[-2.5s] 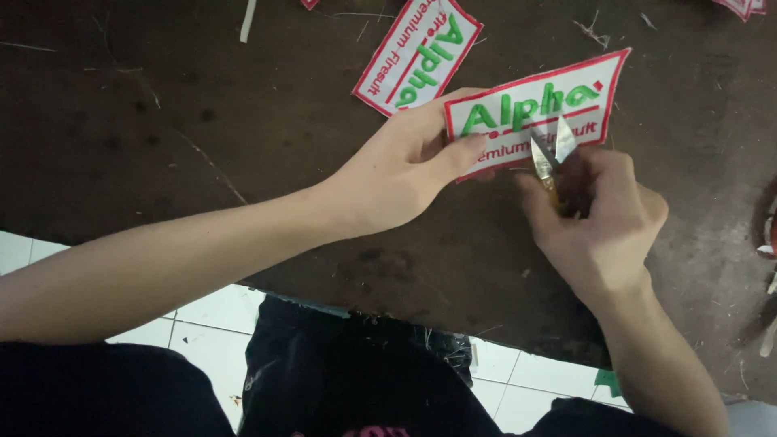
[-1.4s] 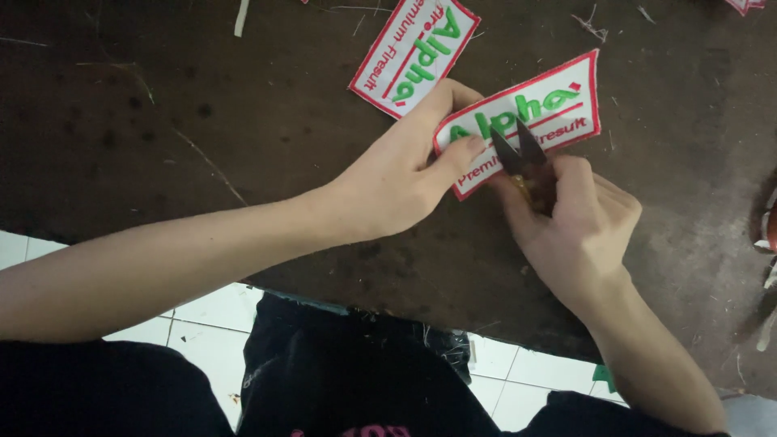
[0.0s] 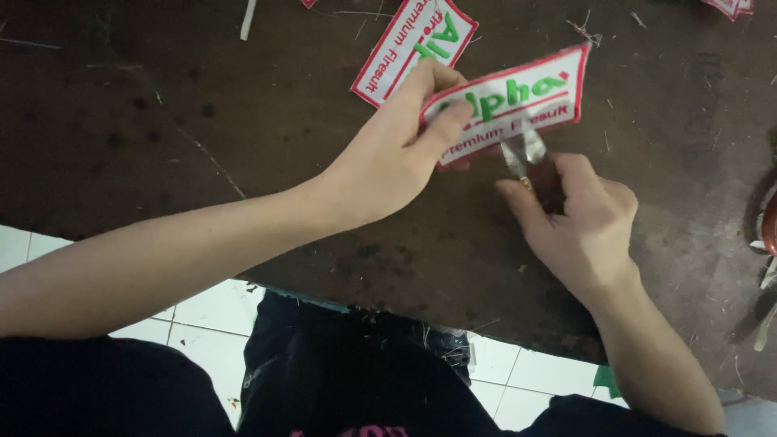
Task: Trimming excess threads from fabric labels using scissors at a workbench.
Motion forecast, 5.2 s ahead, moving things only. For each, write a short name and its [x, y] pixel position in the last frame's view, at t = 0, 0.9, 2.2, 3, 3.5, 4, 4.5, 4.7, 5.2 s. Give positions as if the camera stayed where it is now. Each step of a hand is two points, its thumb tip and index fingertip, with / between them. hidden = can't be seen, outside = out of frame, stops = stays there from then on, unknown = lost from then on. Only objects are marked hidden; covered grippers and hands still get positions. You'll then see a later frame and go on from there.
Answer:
white Alpha label with red border: [507, 107] [507, 106] [521, 107] [514, 88] [511, 95] [513, 91] [504, 154] [489, 169] [512, 143]
small yellow-handled thread snips: [529, 164] [512, 166] [515, 166] [524, 155] [516, 159] [530, 158] [594, 161] [576, 175] [606, 160]
left hand: [468, 107]/[467, 108] [469, 117]/[472, 114] [479, 146]/[480, 140] [484, 143]/[486, 131] [484, 147]/[490, 126] [477, 139]/[493, 115] [480, 176]/[483, 154] [476, 131]/[476, 148] [472, 112]/[475, 120]
right hand: [504, 183]/[544, 180] [485, 177]/[527, 165] [501, 169]/[525, 175] [511, 167]/[544, 177] [498, 169]/[536, 172] [508, 176]/[541, 170] [543, 152]/[543, 175] [536, 164]/[531, 190] [554, 148]/[546, 180]

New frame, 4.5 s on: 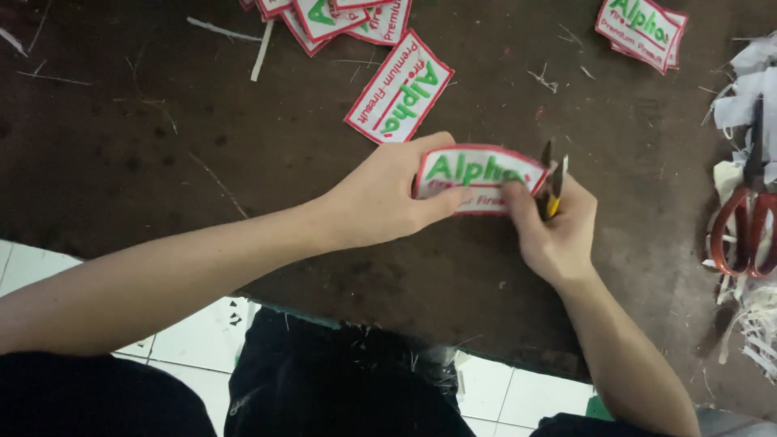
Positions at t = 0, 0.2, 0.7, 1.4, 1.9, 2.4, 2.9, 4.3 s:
white Alpha label with red border: [477, 180] [466, 193] [482, 170] [477, 173] [456, 189] [453, 190] [452, 195] [611, 87]
white Alpha label with red border: [399, 90] [399, 90] [399, 90] [399, 90] [399, 90] [399, 90] [399, 90] [404, 71]
small yellow-handled thread snips: [554, 186] [540, 198] [563, 185] [612, 184] [503, 192] [503, 195] [495, 193] [703, 130]
left hand: [456, 197]/[459, 179] [452, 159]/[453, 174] [448, 142]/[451, 149] [458, 151]/[457, 151] [449, 148]/[452, 162] [448, 145]/[450, 164] [449, 150]/[449, 168] [431, 107]/[435, 140]
right hand: [511, 179]/[512, 198] [506, 189]/[503, 212] [520, 174]/[515, 202] [594, 196]/[621, 165] [490, 195]/[518, 173] [489, 200]/[519, 176] [488, 199]/[510, 178] [661, 106]/[666, 132]

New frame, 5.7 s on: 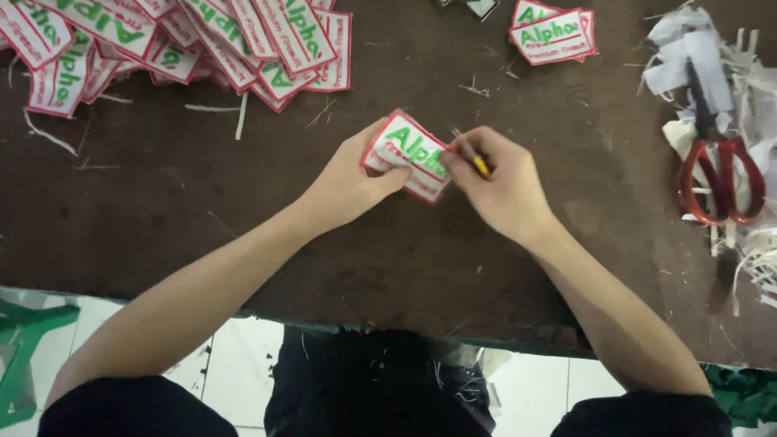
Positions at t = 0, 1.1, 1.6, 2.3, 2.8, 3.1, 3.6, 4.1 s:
white Alpha label with red border: [410, 155] [442, 149] [445, 146] [447, 151] [443, 154] [445, 154] [442, 157] [442, 160]
small yellow-handled thread snips: [474, 157] [449, 174] [451, 174] [451, 171] [439, 184] [444, 185] [449, 172] [452, 178]
left hand: [411, 171]/[411, 139] [396, 148]/[431, 152] [399, 153]/[426, 152] [399, 158]/[428, 158] [403, 154]/[429, 156] [398, 151]/[422, 150] [403, 162]/[419, 149] [401, 156]/[418, 149]
right hand: [451, 155]/[451, 148] [433, 179]/[461, 159] [445, 181]/[463, 168] [446, 180]/[461, 179] [437, 194]/[453, 188] [444, 193]/[459, 186] [446, 185]/[468, 179] [451, 193]/[472, 188]

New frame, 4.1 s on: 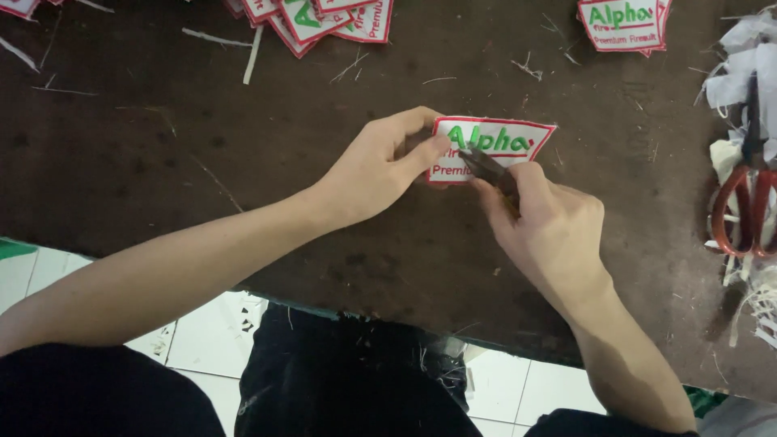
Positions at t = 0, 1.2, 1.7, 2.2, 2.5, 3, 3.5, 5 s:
white Alpha label with red border: [486, 149] [487, 142] [488, 147] [487, 159] [483, 169] [479, 143] [488, 135] [482, 122]
small yellow-handled thread snips: [490, 171] [506, 166] [500, 166] [527, 196] [482, 202] [464, 243] [442, 229] [474, 177]
left hand: [446, 140]/[464, 133] [436, 138]/[459, 138] [444, 147]/[470, 140] [450, 159]/[467, 143] [450, 174]/[467, 160] [438, 135]/[444, 130] [440, 146]/[448, 142] [438, 136]/[463, 116]
right hand: [486, 188]/[511, 186] [490, 180]/[518, 173] [479, 180]/[508, 171] [488, 185]/[518, 158] [481, 180]/[478, 171] [478, 223]/[471, 230] [470, 198]/[447, 164] [463, 185]/[488, 185]

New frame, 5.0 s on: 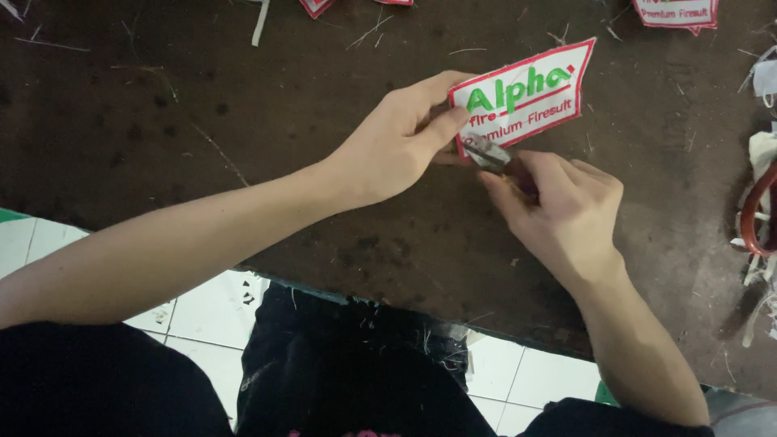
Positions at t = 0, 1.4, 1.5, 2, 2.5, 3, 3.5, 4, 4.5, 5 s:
white Alpha label with red border: [521, 101] [511, 116] [507, 120] [498, 127] [502, 119] [507, 126] [490, 158] [485, 135] [477, 145] [479, 155]
small yellow-handled thread snips: [500, 161] [528, 141] [524, 143] [519, 138] [522, 144] [539, 138] [549, 152] [547, 138] [537, 146] [540, 142]
left hand: [471, 114]/[498, 92] [474, 120]/[500, 106] [478, 119]/[493, 116] [478, 124]/[503, 124] [471, 113]/[494, 109] [474, 126]/[494, 113] [485, 155]/[510, 130] [477, 121]/[499, 98] [474, 131]/[501, 110] [473, 136]/[488, 129]
right hand: [488, 170]/[516, 170] [508, 154]/[540, 160] [504, 154]/[536, 158] [512, 151]/[521, 153] [509, 154]/[531, 164] [530, 147]/[546, 160] [582, 133]/[543, 162] [524, 144]/[548, 142] [519, 152]/[537, 158] [510, 144]/[549, 121]

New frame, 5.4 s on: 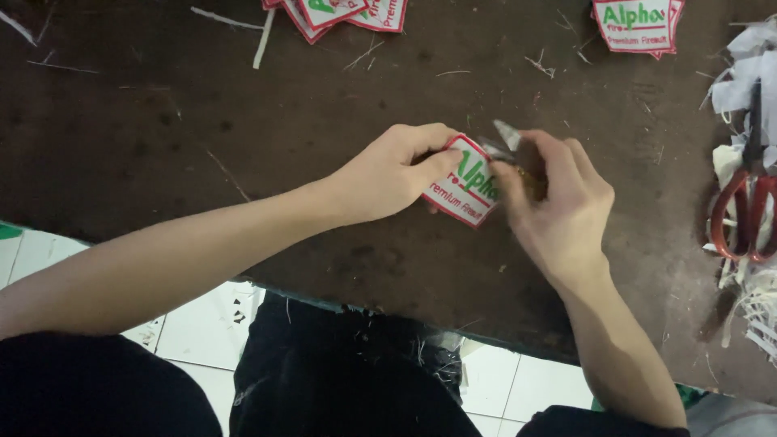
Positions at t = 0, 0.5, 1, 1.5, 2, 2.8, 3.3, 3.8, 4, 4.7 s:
white Alpha label with red border: [464, 181] [488, 173] [483, 169] [475, 162] [454, 177] [479, 138] [479, 120] [486, 114] [492, 110] [491, 109]
small yellow-handled thread snips: [516, 158] [500, 189] [494, 210] [503, 167] [498, 171] [532, 160] [497, 162] stops
left hand: [455, 157]/[472, 163] [465, 186]/[485, 154] [452, 166]/[477, 144] [449, 150]/[470, 139] [452, 146]/[454, 159] [450, 139]/[446, 125] [447, 129]/[463, 109] [453, 133]/[471, 135] [456, 138]/[468, 132] [452, 132]/[452, 137]
right hand: [495, 156]/[524, 139] [498, 173]/[498, 156] [490, 177]/[491, 185] [480, 172]/[523, 148] [470, 176]/[515, 156] [505, 167]/[567, 136] [481, 180]/[520, 158] [474, 182]/[519, 160] [478, 177]/[519, 158] [488, 179]/[519, 164]

